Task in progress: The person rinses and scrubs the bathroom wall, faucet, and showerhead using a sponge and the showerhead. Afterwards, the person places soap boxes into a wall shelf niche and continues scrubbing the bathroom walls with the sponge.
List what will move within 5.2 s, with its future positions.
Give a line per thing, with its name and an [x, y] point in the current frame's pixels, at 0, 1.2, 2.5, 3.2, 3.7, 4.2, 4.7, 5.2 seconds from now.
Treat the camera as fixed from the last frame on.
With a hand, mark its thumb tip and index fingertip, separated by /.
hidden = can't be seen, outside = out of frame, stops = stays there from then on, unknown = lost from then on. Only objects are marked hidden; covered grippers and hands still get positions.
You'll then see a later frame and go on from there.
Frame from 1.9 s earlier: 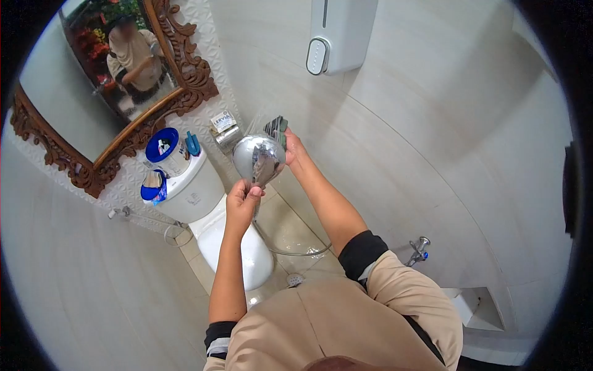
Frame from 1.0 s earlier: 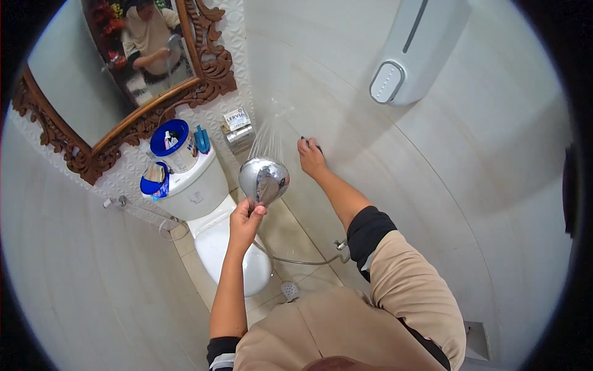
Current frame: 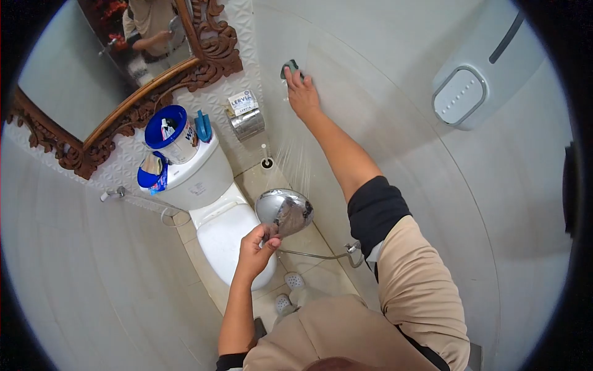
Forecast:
chrome handheld showerhead: [284, 213] [325, 297] [380, 332] [404, 352] [390, 332] [364, 310] [403, 346] outside
green scouring sponge: [291, 70] [415, 265] [408, 267] [419, 330] [416, 326] [402, 290] [417, 330] [433, 363]
left hand: [281, 238]/[275, 237] [312, 320]/[309, 311] [367, 351]/[362, 342] [390, 361]/[388, 355] [376, 345]/[374, 338] [351, 326]/[346, 324] [393, 355]/[388, 349] outside
right hand: [294, 96]/[293, 83] [405, 282]/[411, 273] [416, 281]/[408, 271] [414, 338]/[415, 333] [410, 334]/[412, 328] [397, 300]/[400, 293] [411, 335]/[414, 329] [428, 360]/[432, 362]

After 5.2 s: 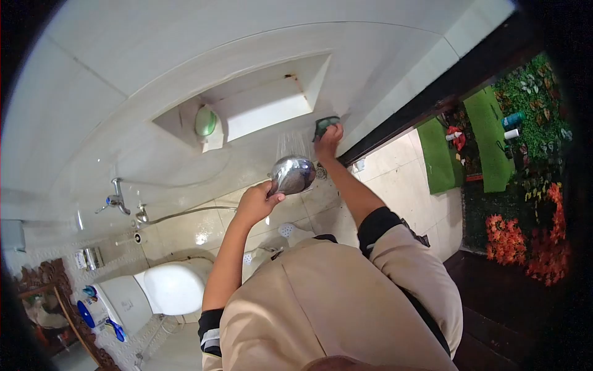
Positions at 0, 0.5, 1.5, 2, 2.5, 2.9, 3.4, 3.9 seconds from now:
chrome handheld showerhead: [293, 175] [292, 170] [333, 156] [366, 145] [369, 147] [363, 155] [360, 161] [359, 162]
green scouring sponge: [325, 126] [330, 126] [357, 134] [368, 193] [369, 193] [367, 198] stops
left hand: [283, 196]/[271, 193] [285, 191]/[275, 188] [321, 171]/[313, 164] [353, 156]/[347, 152] [357, 159]/[352, 160] [350, 165]/[343, 168] [348, 170]/[340, 173] [348, 171]/[338, 174]
right hand: [316, 133]/[322, 128] [332, 120]/[329, 120] [364, 135]/[359, 133] [375, 194]/[369, 191] [376, 194]/[370, 192] [374, 198]/[368, 196] stops

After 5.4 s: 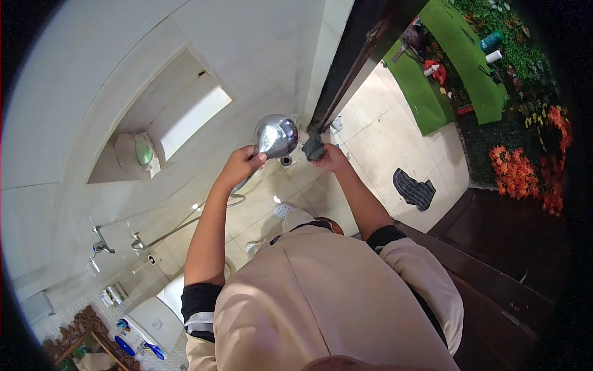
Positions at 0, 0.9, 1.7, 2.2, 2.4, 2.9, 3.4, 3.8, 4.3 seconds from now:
chrome handheld showerhead: [276, 136] [204, 171] [143, 276] [123, 277] [120, 277] [115, 278] [126, 259] [124, 267] [123, 268]
green scouring sponge: [313, 148] [253, 93] [174, 205] [114, 260] [108, 263] [107, 255] [111, 246] [115, 237] [124, 226]
left hand: [265, 156]/[260, 161] [205, 196]/[205, 194] [157, 279]/[160, 276] [135, 287]/[137, 283] [131, 286]/[133, 282] [126, 288]/[129, 283] [138, 269]/[140, 264] [134, 273]/[135, 268] [133, 276]/[135, 273]
right hand: [322, 145]/[315, 144] [253, 82]/[260, 86] [172, 201]/[170, 202] [112, 250]/[115, 258] [108, 258]/[110, 260] [109, 258]/[107, 254] [131, 224]/[130, 224] [125, 241]/[115, 240] [129, 230]/[121, 232]

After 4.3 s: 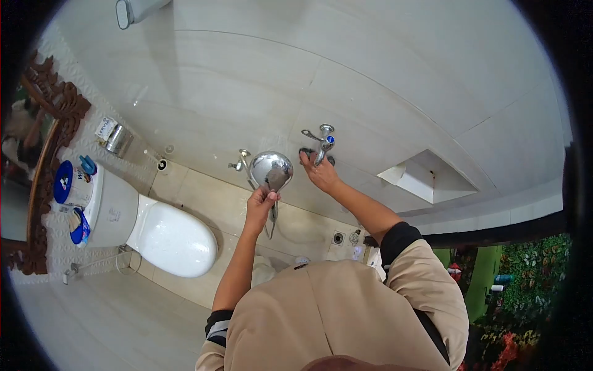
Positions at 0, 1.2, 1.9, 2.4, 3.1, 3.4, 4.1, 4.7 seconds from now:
chrome handheld showerhead: [271, 172] [249, 155] [125, 252] [137, 257] [122, 263] [117, 262] [130, 261] [125, 236]
green scouring sponge: [313, 155] [266, 125] [253, 133] [251, 133] stops
left hand: [274, 193]/[273, 193] [254, 177]/[255, 177] [136, 250]/[139, 247] [145, 256]/[148, 252] [127, 259]/[129, 256] [122, 258]/[124, 253] [132, 258]/[133, 253] [129, 237]/[133, 232]
right hand: [308, 163]/[301, 151] [267, 141]/[255, 126] [259, 141]/[244, 130] stops

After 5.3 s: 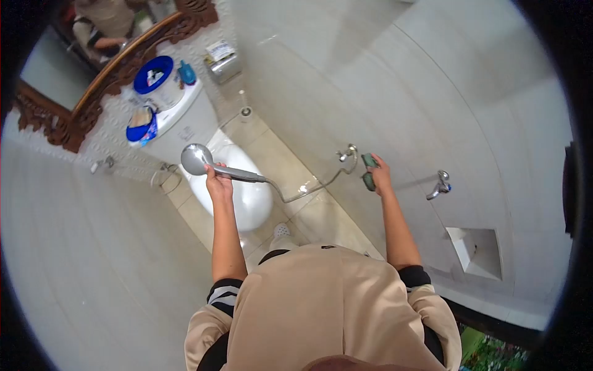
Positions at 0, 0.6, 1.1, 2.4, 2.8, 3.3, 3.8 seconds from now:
chrome handheld showerhead: [197, 160] [178, 186] [165, 204] [222, 152] [221, 153] [240, 96] [372, 28]
green scouring sponge: [369, 172] [354, 158] [357, 152] [342, 142] [345, 145] [365, 154] [384, 187]
left hand: [206, 165]/[213, 163] [183, 189]/[190, 185] [170, 202]/[175, 196] [233, 158]/[240, 159] [232, 161]/[237, 160] [261, 112]/[260, 108] [378, 62]/[372, 67]
right hand: [369, 168]/[371, 153] [359, 156]/[363, 139] [362, 142]/[360, 135] [341, 154]/[342, 151] [343, 157]/[342, 152] [360, 169]/[358, 167] [378, 191]/[379, 183]

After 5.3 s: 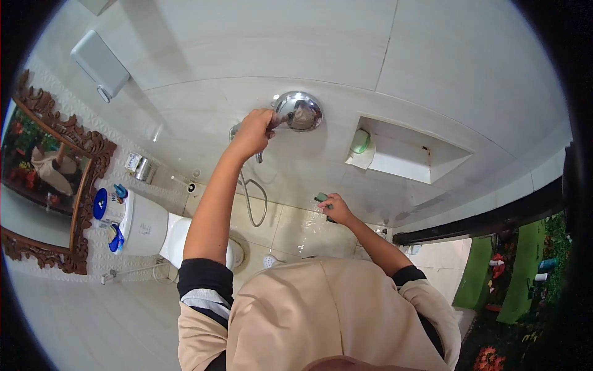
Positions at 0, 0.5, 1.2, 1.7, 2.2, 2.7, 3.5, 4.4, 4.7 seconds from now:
chrome handheld showerhead: [298, 111] [297, 112] [297, 113] [316, 156] [318, 165] [314, 179] [287, 163] [285, 168] [287, 173]
green scouring sponge: [325, 204] [326, 205] [329, 204] [329, 210] [334, 217] [335, 216] [339, 217] [323, 206] [320, 196]
left hand: [271, 133]/[274, 123] [273, 130]/[274, 115] [273, 128]/[274, 117] [295, 139]/[298, 137] [298, 148]/[300, 142] [306, 166]/[307, 162] [294, 169]/[293, 162] [286, 174]/[293, 158] [287, 173]/[293, 160]
right hand: [323, 211]/[319, 206] [325, 211]/[322, 208] [328, 210]/[324, 206] [327, 215]/[324, 212] [332, 222]/[330, 219] [332, 222]/[330, 218] [336, 223]/[334, 219] [318, 207]/[315, 205] [316, 194]/[321, 181]

